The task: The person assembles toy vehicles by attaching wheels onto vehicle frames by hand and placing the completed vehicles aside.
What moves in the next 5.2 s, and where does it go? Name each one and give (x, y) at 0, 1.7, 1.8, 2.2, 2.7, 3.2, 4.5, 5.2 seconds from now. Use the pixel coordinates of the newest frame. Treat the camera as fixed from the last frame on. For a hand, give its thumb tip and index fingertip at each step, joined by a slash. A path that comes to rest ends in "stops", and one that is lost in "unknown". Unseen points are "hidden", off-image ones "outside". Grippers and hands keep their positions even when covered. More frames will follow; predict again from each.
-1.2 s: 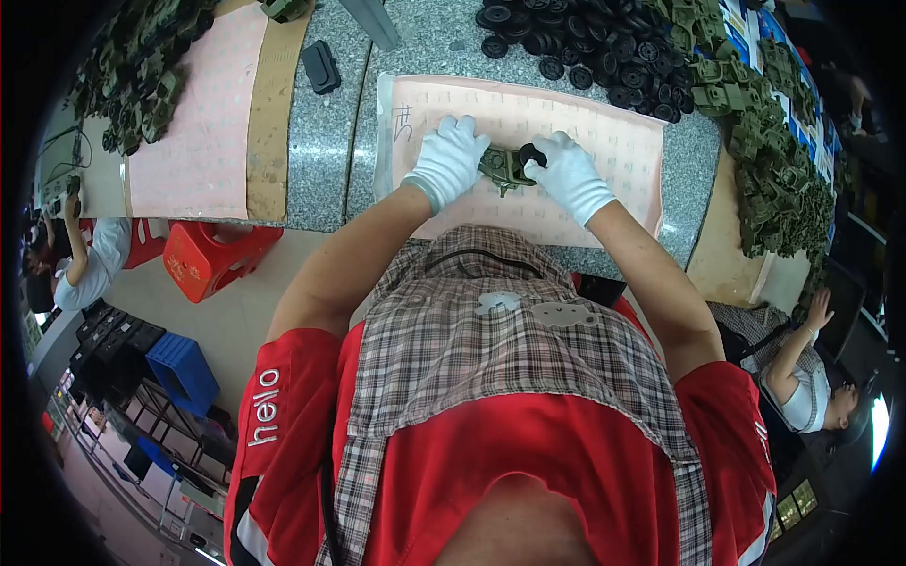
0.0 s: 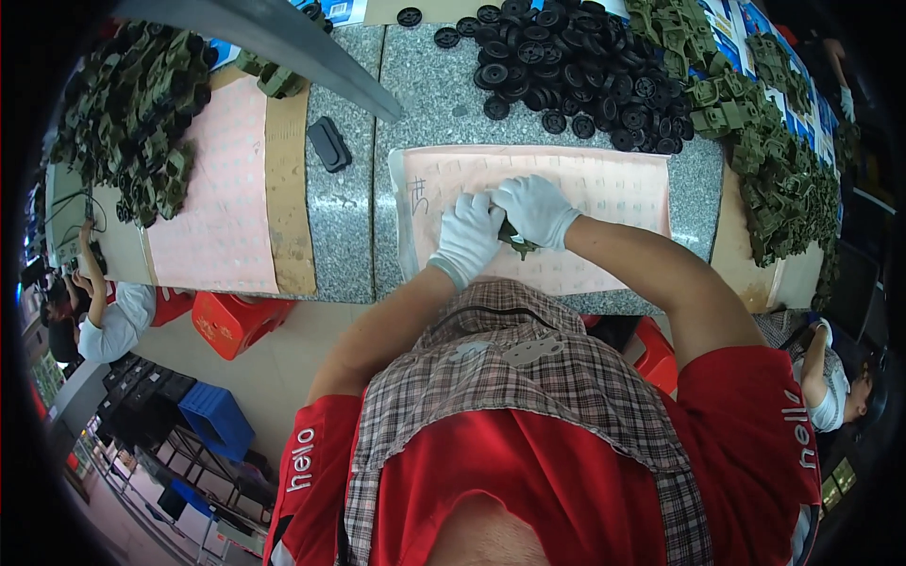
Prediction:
green toy vehicle frame: (507, 231) outside outside outside outside outside hidden hidden
green toy vehicle frame: hidden hidden hidden hidden (739, 162) (504, 213) (509, 215) (520, 228)
black toy wheel: hidden hidden hidden hidden hidden hidden (563, 197) (547, 215)
left hand: (496, 224)/(491, 216) outside outside (467, 41)/(462, 31) (569, 208)/(569, 193) (504, 225)/(489, 190) (498, 222)/(501, 202) (510, 242)/(501, 214)
right hand: (506, 211)/(500, 201) (641, 279)/(638, 272) (651, 275)/(650, 269) (732, 150)/(760, 135) (729, 175)/(757, 156) (530, 214)/(520, 194) (553, 208)/(556, 176) (552, 224)/(536, 193)

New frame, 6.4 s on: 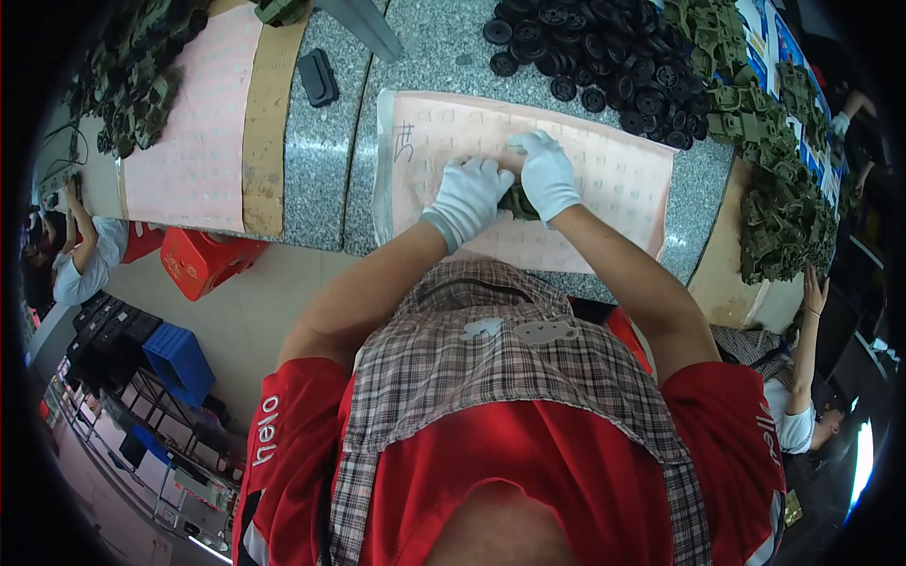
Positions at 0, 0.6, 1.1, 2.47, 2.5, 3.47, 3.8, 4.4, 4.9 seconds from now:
green toy vehicle frame: (512, 200) (511, 203) (509, 200) (511, 198) (511, 199) (515, 184) (509, 193) (533, 190) (537, 188)
black toy wheel: hidden hidden hidden hidden hidden (597, 146) (583, 168) (576, 219) (568, 213)
left hand: (501, 203)/(500, 180) (503, 216)/(497, 189) (502, 212)/(499, 184) (502, 214)/(499, 185) (502, 212)/(499, 183) (501, 200)/(485, 152) (503, 158)/(535, 161) (504, 189)/(511, 174) (511, 189)/(512, 175)
right hand: (524, 151)/(511, 141) (503, 172)/(497, 163) (532, 151)/(528, 149) (528, 145)/(526, 139) (531, 137)/(528, 128) (608, 132)/(602, 124) (600, 165)/(604, 149) (571, 229)/(579, 195) (559, 230)/(572, 197)

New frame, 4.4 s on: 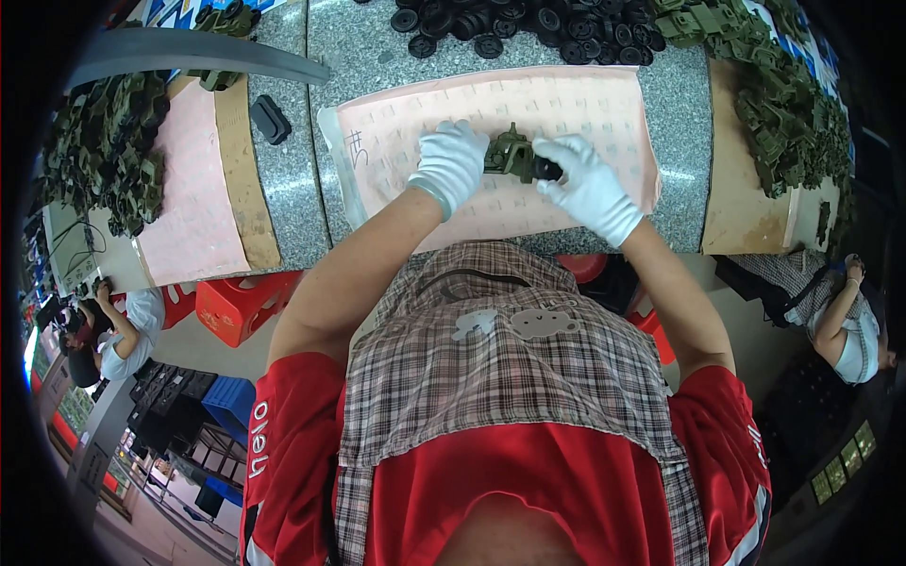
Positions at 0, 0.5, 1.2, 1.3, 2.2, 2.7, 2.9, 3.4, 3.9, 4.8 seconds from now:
green toy vehicle frame: (498, 154) (502, 151) (508, 149) (507, 148) (501, 169) (499, 156) (495, 130) (472, 160) (457, 149) (480, 179)
black toy wheel: (546, 170) (539, 167) (535, 159) hidden hidden hidden (526, 150) hidden hidden hidden
black toy wheel: hidden hidden hidden hidden hidden hidden (580, 54) (565, 87) (550, 119) (514, 168)
left hand: (468, 162)/(471, 147) (475, 160)/(473, 147) (495, 170)/(480, 134) (495, 167)/(481, 136) (502, 172)/(496, 158) (498, 170)/(479, 148) (489, 154)/(468, 117) (461, 180)/(464, 134) (446, 156)/(460, 136) (468, 192)/(465, 163)
right hand: (542, 181)/(539, 143) (534, 187)/(536, 148) (534, 145)/(559, 121) (515, 131)/(529, 107) (503, 148)/(494, 121) (526, 108)/(538, 91) (569, 54)/(585, 42) (550, 113)/(548, 100) (553, 125)/(554, 102) (517, 181)/(506, 146)

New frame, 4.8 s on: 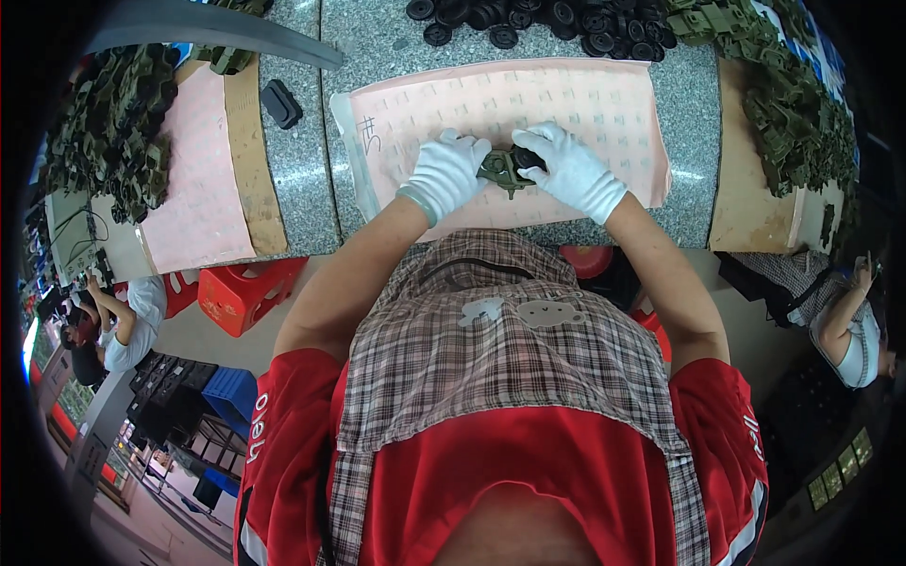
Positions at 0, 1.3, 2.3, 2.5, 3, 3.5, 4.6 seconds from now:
green toy vehicle frame: (493, 167) (494, 164) (488, 156) (461, 120) (485, 130) (514, 141) (531, 154)
black toy wheel: (527, 157) (522, 168) (499, 119) (494, 109) (461, 113) hidden hidden
black toy wheel: hidden hidden hidden (504, 40) (539, 58) (563, 127) (557, 165)
left hand: (480, 180)/(478, 151) (484, 171)/(482, 154) (490, 181)/(480, 158) (478, 161)/(451, 124) (474, 170)/(441, 106) (485, 154)/(498, 124) (508, 155)/(510, 128)
right hand: (530, 170)/(520, 135) (529, 121)/(516, 111) (504, 114)/(507, 103) (497, 48)/(513, 34) (539, 51)/(543, 44) (563, 135)/(558, 107) (550, 179)/(555, 145)

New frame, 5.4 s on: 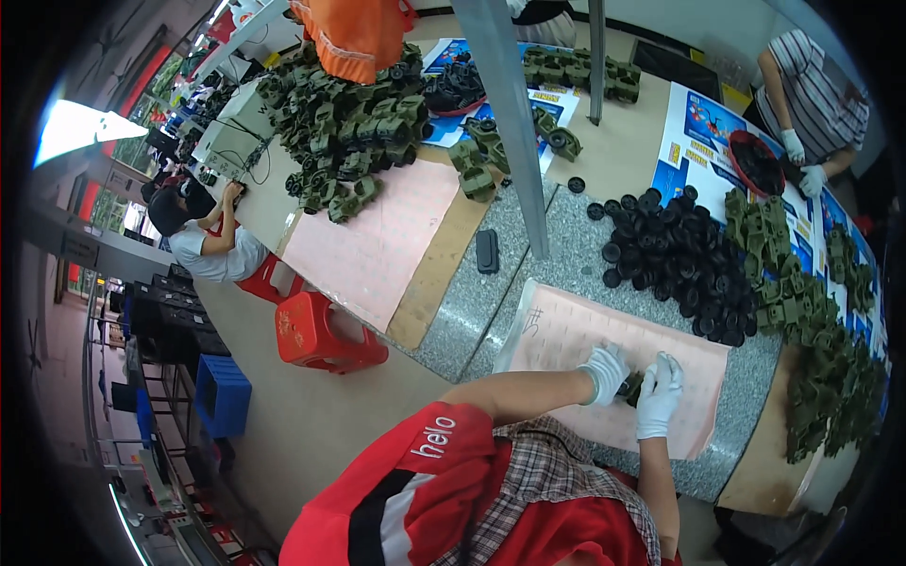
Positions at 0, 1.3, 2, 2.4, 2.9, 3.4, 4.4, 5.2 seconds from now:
green toy vehicle frame: (631, 386) (627, 380) (545, 174) (541, 149) (560, 159) stops
green toy vehicle frame: hidden hidden hidden (773, 304) (790, 308) (673, 362) (630, 369) (619, 377)
left hand: (608, 387)/(617, 364) (614, 390)/(617, 377) (555, 155)/(561, 161) (560, 169)/(549, 164) (590, 320)/(599, 298) (652, 390)/(657, 358) (603, 371)/(633, 347) (604, 370)/(618, 361)
right hand: (651, 370)/(660, 355) (645, 362)/(656, 348) (637, 417)/(641, 405) (714, 408)/(721, 401) (765, 300)/(778, 315) (641, 391)/(667, 372) (657, 380)/(671, 356) (651, 381)/(648, 356)

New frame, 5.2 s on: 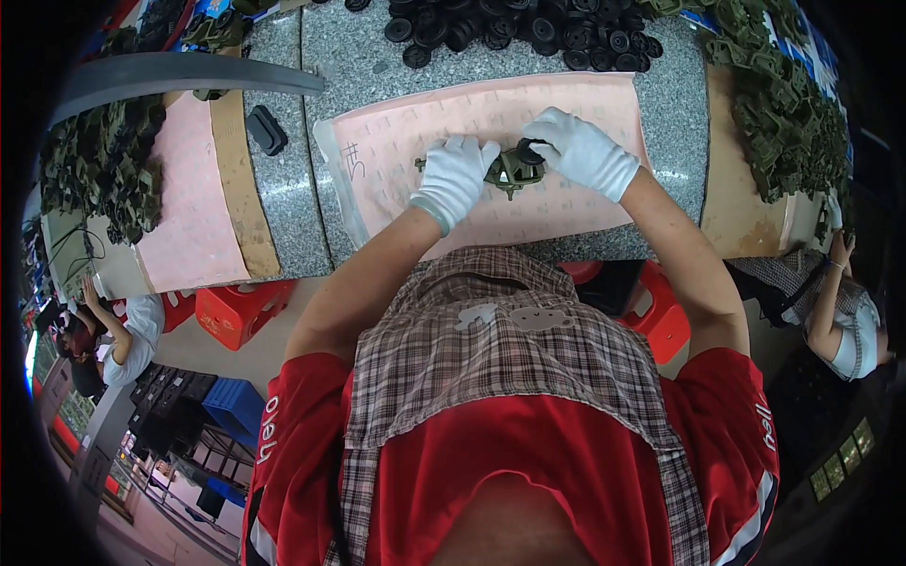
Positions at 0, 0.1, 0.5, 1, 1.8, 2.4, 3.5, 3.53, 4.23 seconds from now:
right hand: (541, 154)/(520, 126) (541, 153)/(521, 130) (544, 156)/(527, 128) (541, 175)/(523, 146) (514, 127)/(509, 106) (509, 138)/(506, 131) (505, 136)/(506, 128) (501, 139)/(502, 131) (537, 125)/(538, 120)

